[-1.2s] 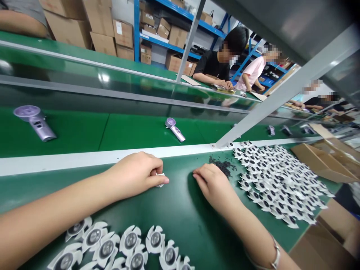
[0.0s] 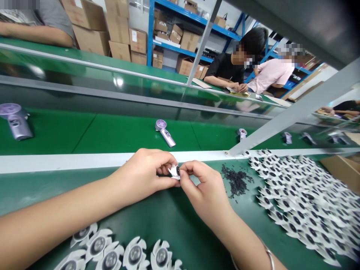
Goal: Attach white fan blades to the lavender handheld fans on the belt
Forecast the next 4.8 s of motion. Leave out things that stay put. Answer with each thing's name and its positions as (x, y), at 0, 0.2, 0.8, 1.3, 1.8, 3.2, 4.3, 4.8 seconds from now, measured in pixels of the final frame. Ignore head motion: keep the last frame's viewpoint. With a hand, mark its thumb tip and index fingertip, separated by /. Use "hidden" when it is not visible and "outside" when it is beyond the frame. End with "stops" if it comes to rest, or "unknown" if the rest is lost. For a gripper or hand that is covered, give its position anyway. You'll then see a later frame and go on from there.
lavender handheld fan: (242, 135) (242, 135) (242, 135) (219, 125) (192, 150) (185, 157) (184, 135) (132, 160)
white fan blade: (175, 172) (175, 172) (174, 167) (165, 152) (170, 150) (171, 153) (181, 131) hidden
left hand: (175, 180)/(175, 171) (175, 179)/(176, 172) (182, 177)/(176, 167) (174, 161)/(163, 152) (179, 162)/(169, 150) (180, 165)/(170, 154) unknown
right hand: (183, 173)/(181, 176) (183, 174)/(180, 177) (190, 160)/(185, 156) (211, 129)/(216, 127) (188, 170)/(186, 163) (188, 179)/(181, 173) (181, 140)/(186, 135) unknown

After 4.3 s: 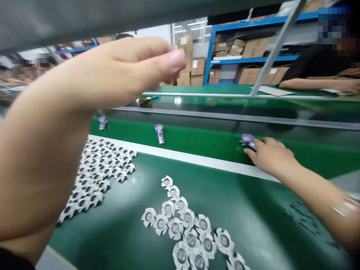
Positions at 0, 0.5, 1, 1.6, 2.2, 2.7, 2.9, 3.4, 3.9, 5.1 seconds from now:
lavender handheld fan: (250, 143) (226, 146) stops
lavender handheld fan: hidden hidden hidden (336, 160) (336, 160) (336, 160) (336, 160) (336, 160) (288, 137) (200, 173)
white fan blade: (167, 182) (167, 182) (167, 182) (177, 185) (186, 181) (185, 178) (184, 178) (178, 169) (173, 166) (181, 175)
left hand: (174, 66)/(177, 73) (92, 206)/(84, 183) (112, 200)/(111, 171) (182, 187)/(183, 179) (186, 187)/(188, 180) (185, 184)/(184, 173) (184, 184)/(184, 174) (179, 170)/(178, 163) (174, 168)/(172, 160) (182, 181)/(181, 172)

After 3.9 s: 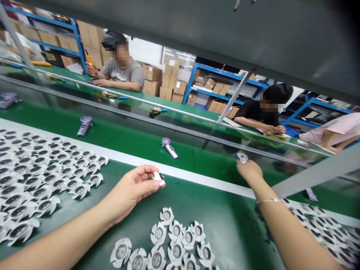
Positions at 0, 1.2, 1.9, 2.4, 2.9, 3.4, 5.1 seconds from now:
lavender handheld fan: (243, 158) (180, 187) (172, 194) (209, 162) (199, 159) stops
white fan blade: (159, 178) (166, 188) (163, 199) (205, 159) hidden hidden hidden
white fan blade: (121, 252) (121, 252) (121, 252) (147, 204) (160, 196) (167, 204) (171, 199)
left hand: (161, 180)/(158, 172) (169, 195)/(167, 185) (165, 196)/(164, 179) (152, 205)/(150, 200) (159, 200)/(161, 186) (167, 213)/(167, 200) (173, 214)/(170, 191)
right hand: (228, 158)/(233, 158) (177, 199)/(177, 194) (174, 200)/(174, 190) (223, 173)/(223, 171) (245, 221)/(241, 223) (192, 204)/(193, 210) unknown

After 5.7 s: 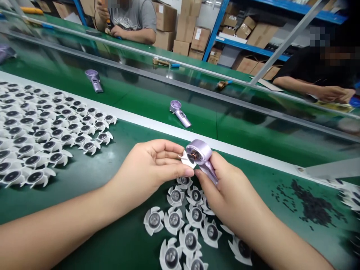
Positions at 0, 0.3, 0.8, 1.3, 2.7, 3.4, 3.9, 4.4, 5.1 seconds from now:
lavender handheld fan: (202, 159) (201, 160) (197, 160) (226, 129) (143, 93) stops
lavender handheld fan: hidden hidden hidden hidden (341, 150) (341, 150) (341, 150) (276, 153) (201, 156)
white fan blade: (188, 159) (188, 161) (186, 163) (221, 131) hidden hidden hidden hidden hidden
white fan blade: (184, 181) (184, 181) (184, 181) (184, 181) (185, 160) (191, 166) (188, 154) (190, 161) (187, 160)
left hand: (194, 171)/(186, 154) (195, 170)/(185, 156) (191, 163)/(188, 152) (187, 164)/(186, 147) (188, 169)/(186, 160) (197, 177)/(197, 161) (191, 156)/(189, 151) (192, 165)/(190, 159) (195, 177)/(184, 157)
right hand: (201, 171)/(199, 166) (202, 171)/(196, 158) (207, 173)/(197, 154) (226, 137)/(225, 137) (249, 176)/(250, 183) (205, 165)/(198, 173) (235, 125)/(232, 116) (284, 125)/(290, 122) (193, 177)/(194, 176)

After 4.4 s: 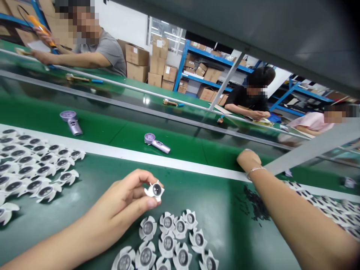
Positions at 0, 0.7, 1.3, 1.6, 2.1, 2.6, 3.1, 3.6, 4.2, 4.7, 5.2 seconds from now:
lavender handheld fan: (216, 172) (167, 183) (171, 184) (172, 189) (169, 197) (198, 143) (182, 141) stops
white fan blade: (155, 191) (151, 191) (145, 184) (145, 189) (150, 201) (194, 144) hidden hidden hidden hidden hidden
white fan blade: (148, 227) (148, 227) (148, 227) (148, 227) (148, 227) (150, 227) (150, 198) (149, 190) (151, 199) (150, 206) (145, 193)
left hand: (156, 195)/(156, 189) (158, 206)/(149, 189) (154, 193)/(143, 181) (155, 201)/(140, 186) (151, 194)/(138, 193) (154, 228)/(159, 201) (154, 201)/(158, 194) (155, 200)/(157, 186) (154, 212)/(149, 203) (154, 219)/(146, 209) (153, 200)/(140, 191)
right hand: (230, 144)/(233, 142) (161, 205)/(162, 203) (168, 201)/(168, 202) (175, 206)/(176, 209) (173, 215)/(173, 214) (200, 149)/(203, 151) (244, 197)/(239, 197) (239, 199)/(241, 205) (157, 198)/(152, 203) (156, 206)/(149, 212) unknown

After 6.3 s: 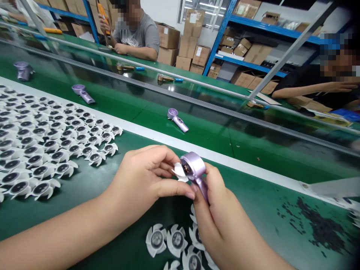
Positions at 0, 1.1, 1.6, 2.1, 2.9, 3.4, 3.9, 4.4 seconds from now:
lavender handheld fan: (196, 173) (239, 135) (222, 138) stops
white fan blade: (181, 172) (238, 136) hidden hidden hidden hidden hidden hidden
white fan blade: (157, 239) (157, 239) (169, 205) (178, 182) (190, 192) (189, 177) stops
left hand: (188, 190)/(178, 173) (178, 216)/(178, 175) unknown
right hand: (193, 188)/(189, 170) (243, 143)/(242, 144) (285, 181)/(278, 180) (295, 217)/(291, 222) (201, 192)/(198, 197) (211, 202)/(195, 183) unknown

